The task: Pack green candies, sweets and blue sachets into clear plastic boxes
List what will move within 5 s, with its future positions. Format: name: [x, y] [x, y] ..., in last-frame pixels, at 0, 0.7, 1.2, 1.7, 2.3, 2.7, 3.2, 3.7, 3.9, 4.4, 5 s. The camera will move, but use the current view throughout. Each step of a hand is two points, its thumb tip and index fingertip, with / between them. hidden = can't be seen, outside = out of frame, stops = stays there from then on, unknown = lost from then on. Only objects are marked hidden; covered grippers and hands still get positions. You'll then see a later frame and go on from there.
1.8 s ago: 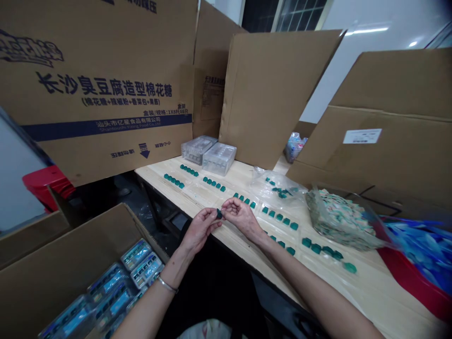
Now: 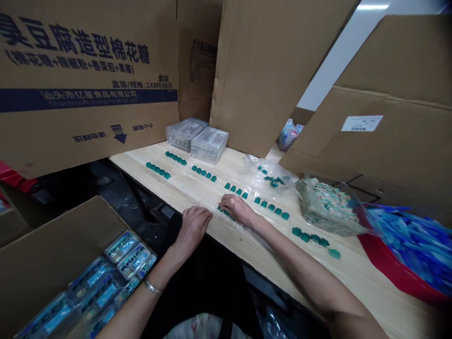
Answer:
handful of green candies: [274, 181] [274, 181] [286, 178] [269, 178] [250, 219] [233, 220] [210, 221] [209, 221] [205, 236] [203, 241] [191, 237]
green candy: hidden hidden hidden hidden [268, 203] [251, 209] [228, 217] [224, 219] [226, 215] [219, 216] [215, 201]
left hand: [213, 217]/[217, 217] [268, 189]/[272, 188] [289, 185]/[291, 179] [282, 167]/[280, 168] [261, 204]/[262, 210] [234, 209]/[229, 216] [226, 217]/[224, 220] [224, 217]/[222, 222] [221, 212]/[217, 219] [218, 214]/[214, 219] [200, 211]/[204, 212]
right hand: [221, 206]/[221, 212] [311, 237]/[298, 236] unknown

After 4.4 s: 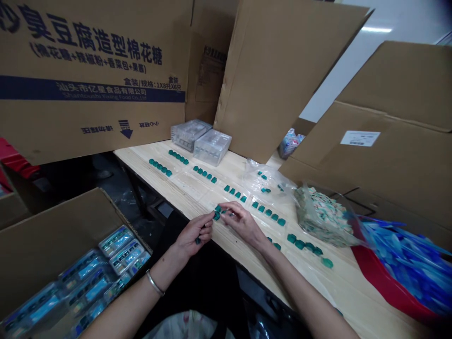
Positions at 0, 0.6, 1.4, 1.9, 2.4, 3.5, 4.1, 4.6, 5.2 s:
handful of green candies: [198, 239] [186, 233] [189, 220] [190, 211] [192, 207] [191, 227] hidden hidden hidden
green candy: [217, 216] [213, 202] hidden hidden hidden hidden hidden hidden hidden
green candy: hidden hidden [187, 203] [201, 195] [206, 202] [207, 212] [207, 204] [210, 196] [207, 198]
left hand: [216, 214]/[211, 219] [198, 210]/[202, 211] unknown
right hand: [221, 216]/[219, 210] [213, 201]/[211, 202] [188, 219]/[181, 217] [206, 195]/[203, 194] [209, 201]/[210, 199] [212, 208]/[213, 204] [209, 207]/[207, 203] [210, 197]/[208, 196] [205, 200]/[204, 201]

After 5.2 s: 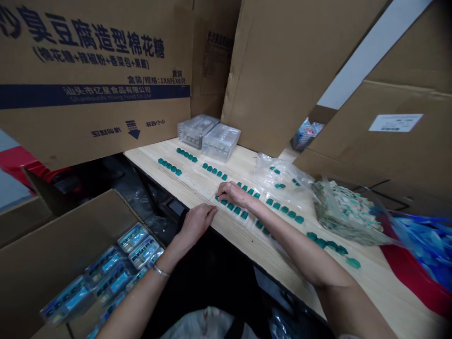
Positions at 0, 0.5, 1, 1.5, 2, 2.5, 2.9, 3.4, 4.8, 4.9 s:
handful of green candies: hidden [198, 208] hidden hidden hidden hidden [183, 206] hidden hidden hidden
green candy: hidden [200, 204] [214, 186] [207, 189] [207, 191] [206, 191] hidden hidden hidden hidden
left hand: [217, 210]/[218, 212] [198, 189]/[208, 196] [205, 198]/[209, 198] [205, 206]/[211, 202] [207, 206]/[211, 203] [195, 194]/[201, 198] [177, 185]/[192, 190] [194, 193]/[194, 189] [200, 194]/[199, 190] [200, 193]/[199, 189]
right hand: [217, 200]/[216, 201] [208, 199]/[204, 198] [216, 188]/[212, 183] [211, 189]/[207, 189] [207, 191]/[207, 191] [208, 193]/[206, 193] [192, 200]/[189, 197] [193, 190]/[194, 192] [202, 191]/[199, 198] [202, 191]/[199, 197]

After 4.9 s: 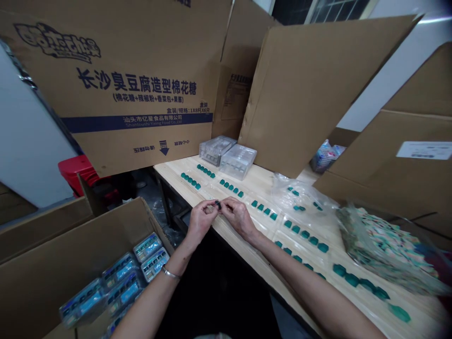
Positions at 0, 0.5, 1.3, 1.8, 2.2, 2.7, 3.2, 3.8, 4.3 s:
right hand: [221, 204]/[218, 210] [222, 204]/[219, 208] [221, 204]/[218, 208] [220, 202]/[219, 200] [222, 200]/[220, 200] [222, 200]/[222, 202] [226, 199]/[221, 197] stops

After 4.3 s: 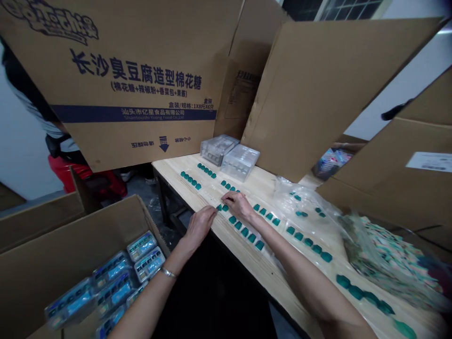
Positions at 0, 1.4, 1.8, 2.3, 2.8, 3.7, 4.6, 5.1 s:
green candy: hidden hidden hidden hidden hidden [209, 209] [218, 198] [219, 192]
left hand: [216, 214]/[221, 213] [215, 205]/[218, 199] [217, 203]/[217, 201] [216, 213]/[219, 215] [214, 214]/[218, 215] [202, 191]/[213, 195] [218, 197]/[216, 196] [213, 194]/[212, 192]
right hand: [224, 200]/[221, 201] [223, 203]/[219, 198] [220, 202]/[219, 200] [221, 203]/[218, 205] [221, 204]/[218, 202] [209, 212]/[204, 207] [219, 201]/[217, 197] [217, 195]/[216, 193]

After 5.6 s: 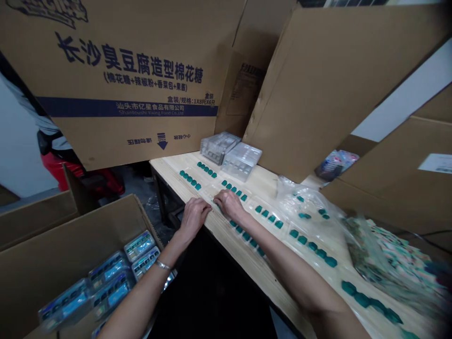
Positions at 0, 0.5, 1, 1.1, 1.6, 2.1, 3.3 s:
green candy: hidden [313, 217] [310, 216] [316, 212] [257, 215] [244, 213] [224, 211]
left hand: [214, 209]/[214, 210] [213, 209]/[212, 210] [231, 216]/[230, 215] [237, 218]/[235, 215] [256, 217]/[250, 210] [236, 215]/[232, 212] [220, 212]/[217, 211]
right hand: [214, 200]/[216, 203] [233, 200]/[231, 198] [308, 214]/[304, 216] [308, 212]/[303, 212] [258, 218]/[255, 212] [242, 216]/[240, 211] [228, 209]/[226, 207]

